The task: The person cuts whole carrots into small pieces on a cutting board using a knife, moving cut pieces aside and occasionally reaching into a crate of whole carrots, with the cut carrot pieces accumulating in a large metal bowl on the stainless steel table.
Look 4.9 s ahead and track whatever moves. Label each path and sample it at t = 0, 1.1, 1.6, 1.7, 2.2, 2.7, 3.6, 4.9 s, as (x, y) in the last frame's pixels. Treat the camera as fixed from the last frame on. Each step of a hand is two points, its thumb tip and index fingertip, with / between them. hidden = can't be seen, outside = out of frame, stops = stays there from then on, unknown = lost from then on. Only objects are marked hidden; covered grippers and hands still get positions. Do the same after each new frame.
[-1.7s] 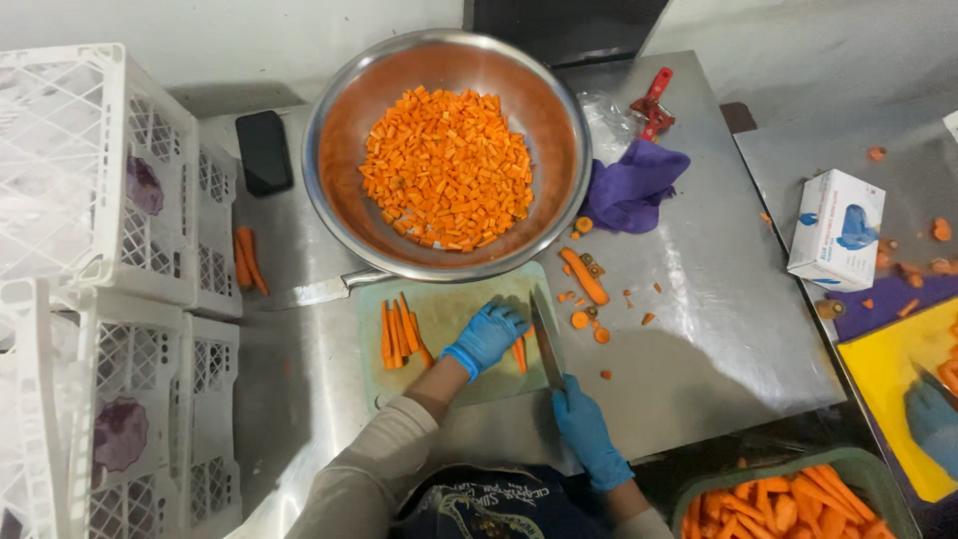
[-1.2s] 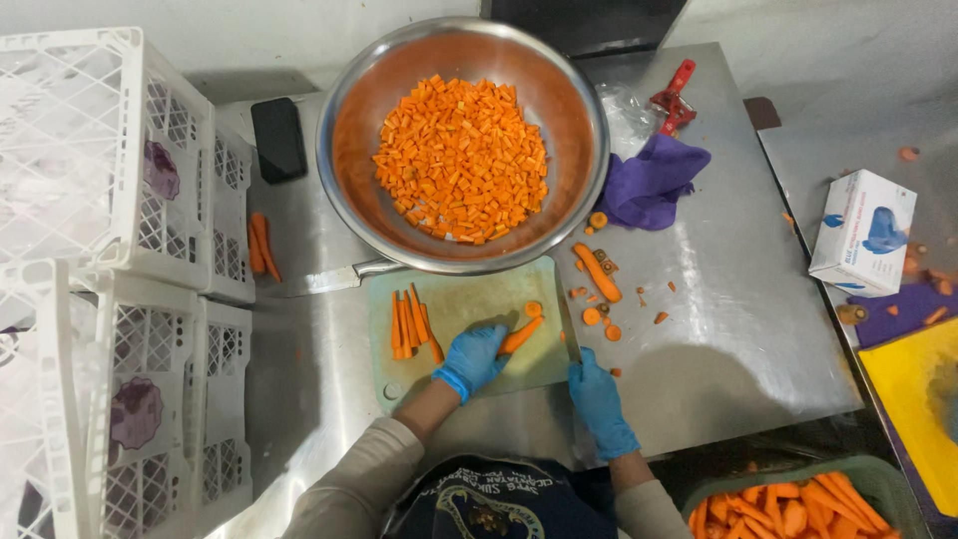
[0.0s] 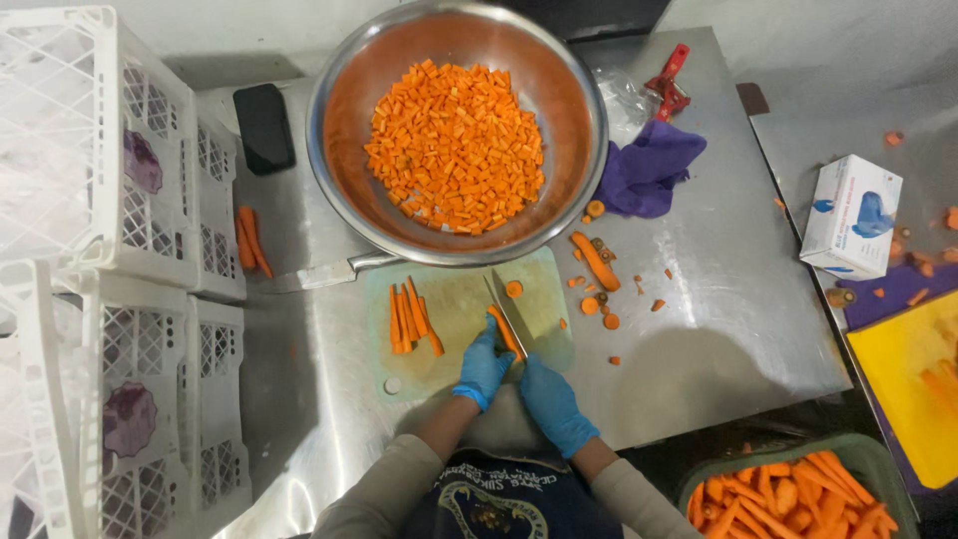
steel chef's knife: (512, 326) (501, 310) (555, 333) (564, 332) (518, 327) (534, 334) (534, 324) (533, 310)
small carrot: (504, 332) (501, 325) (500, 323) (457, 298) (413, 294) (425, 308) stops
thick carrot: (594, 260) (594, 260) (594, 260) (594, 260) (594, 260) (590, 262) (525, 341) (517, 340)
left hand: (516, 350)/(492, 303) (514, 332)/(496, 289) (520, 348)/(532, 318) (498, 326)/(510, 303) (472, 322)/(477, 300) (606, 273)/(617, 264) (527, 339)/(525, 325) (512, 355)/(507, 335)
right hand: (523, 363)/(527, 356) (509, 340)/(512, 327) (555, 363)/(565, 356) (562, 366)/(575, 360) (527, 354)/(529, 345) (541, 361)/(548, 342) (550, 363)/(553, 343) (548, 344)/(556, 317)

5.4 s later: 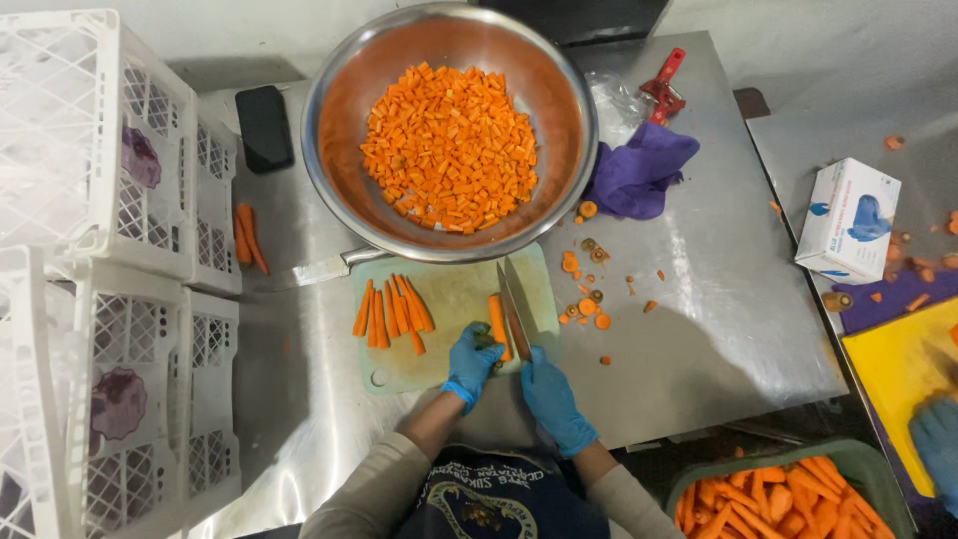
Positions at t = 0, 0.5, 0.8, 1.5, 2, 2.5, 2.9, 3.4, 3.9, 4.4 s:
thick carrot: (497, 323) (500, 323) (502, 321) (500, 325) (507, 342) (507, 342) (507, 342) (495, 332) (518, 313) (494, 329)
left hand: (508, 338)/(493, 317) (509, 340)/(493, 307) (512, 340)/(494, 302) (512, 345)/(496, 298) (527, 307)/(540, 284) (526, 300)/(540, 283) (530, 302)/(550, 271) (509, 326)/(490, 284) (493, 327)/(486, 285) (500, 347)/(487, 298)

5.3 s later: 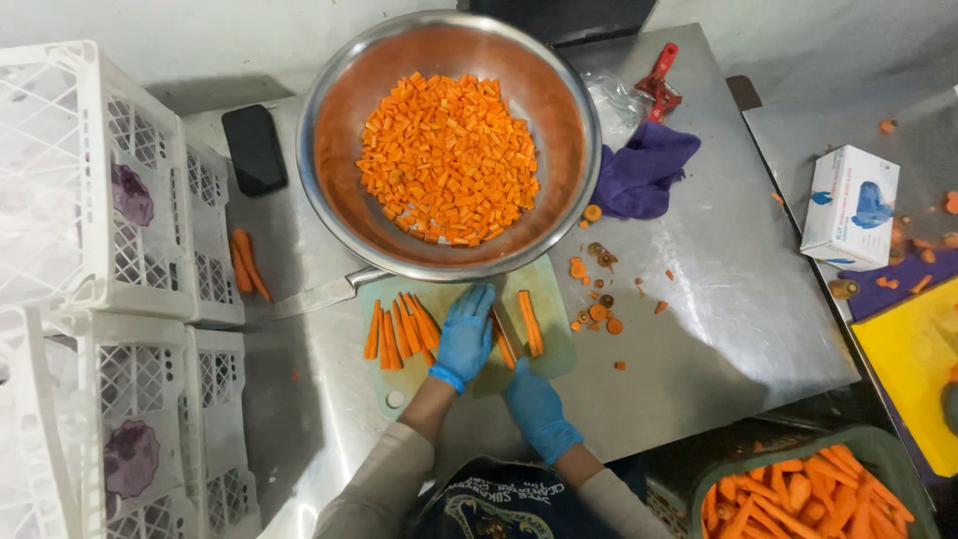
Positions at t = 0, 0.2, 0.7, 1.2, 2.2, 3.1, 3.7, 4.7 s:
steel chef's knife: (506, 338) (506, 337) (532, 334) (571, 346) (531, 331) (532, 329) (602, 349) (521, 315)
thick carrot: (504, 344) (504, 344) (510, 345) (513, 344) (520, 339) (514, 344) (478, 331) (459, 327)
left hand: (494, 318)/(493, 279) (501, 313)/(507, 274) (504, 318)/(509, 270) (512, 323)/(534, 330) (524, 329)/(515, 295) (529, 308)/(541, 265) (495, 358)/(506, 328) (433, 346)/(435, 305)
right hand: (503, 373)/(519, 362) (509, 377)/(518, 355) (537, 363)/(543, 346) (569, 382)/(567, 375) (537, 374)/(544, 357) (536, 360)/(540, 360) (590, 383)/(600, 380) (502, 354)/(514, 326)

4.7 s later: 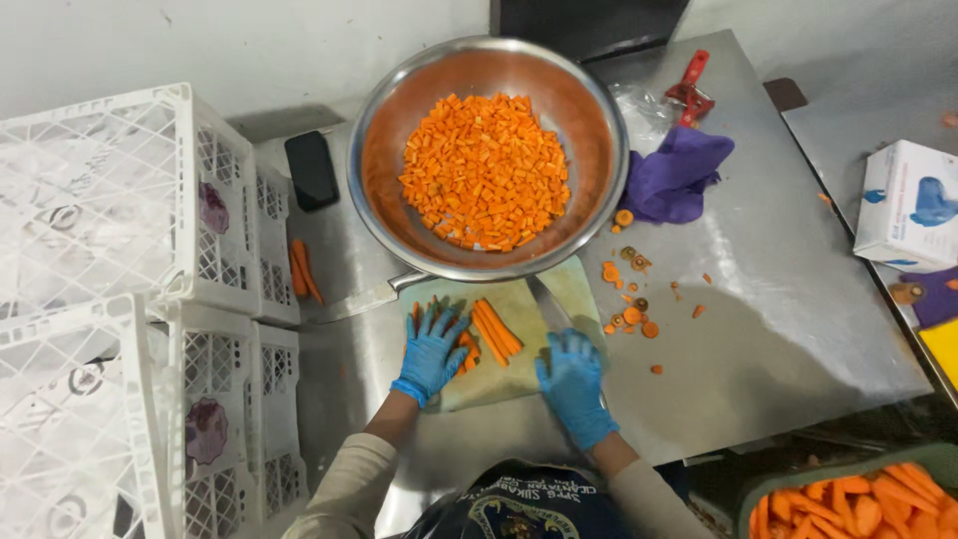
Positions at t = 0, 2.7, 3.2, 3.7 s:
steel chef's knife: (555, 317) (563, 342) stops
bunch of carrot sticks: (445, 338) (456, 322) stops
handful of whole carrots: hidden (768, 509) (774, 519) outside
right hand: (537, 357)/(550, 330) (737, 533)/(764, 497) (738, 523)/(771, 489) outside

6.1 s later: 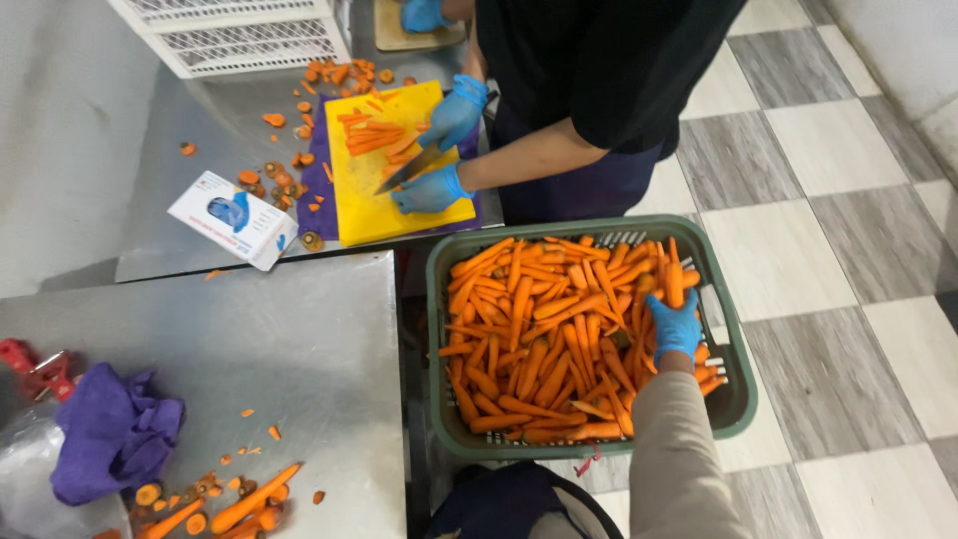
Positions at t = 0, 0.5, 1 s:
handful of whole carrots: (674, 279) (671, 285) (625, 272)
right hand: (644, 287)/(694, 271) (639, 309)/(696, 283) (598, 304)/(599, 260)

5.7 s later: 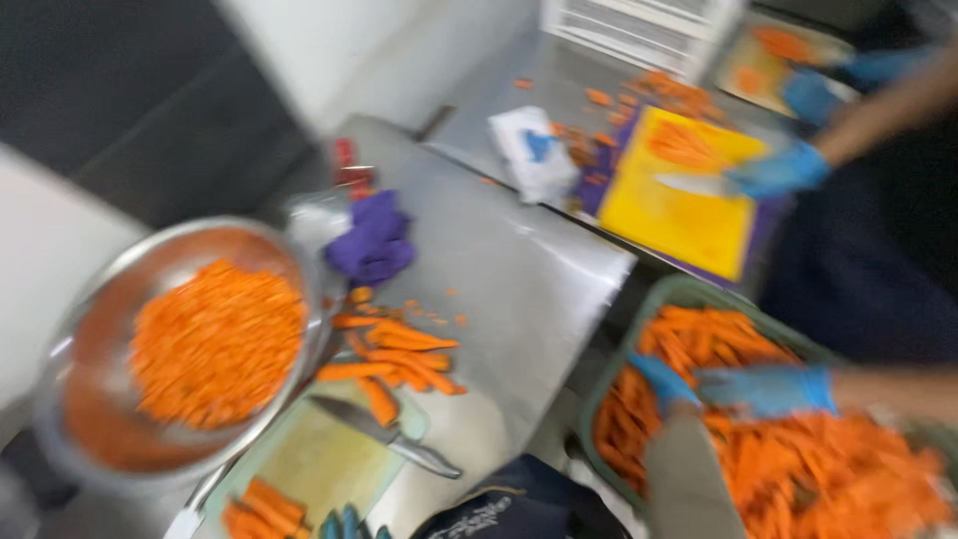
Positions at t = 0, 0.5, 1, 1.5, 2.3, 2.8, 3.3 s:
steel chef's knife: (385, 434) (385, 434) (385, 434) (385, 434) (367, 426) (404, 387) (366, 433)
handful of whole carrots: (656, 359) (658, 334) (379, 430) (399, 327) (418, 352) stops
short tapered carrot: hidden hidden (355, 452) (357, 460) (392, 450) (378, 462) (390, 449)
right hand: (660, 335)/(689, 331) (627, 350)/(631, 331) (346, 448)/(350, 445) (380, 370)/(372, 332) (416, 435)/(400, 419) (429, 399)/(423, 383) (428, 442)/(409, 426)

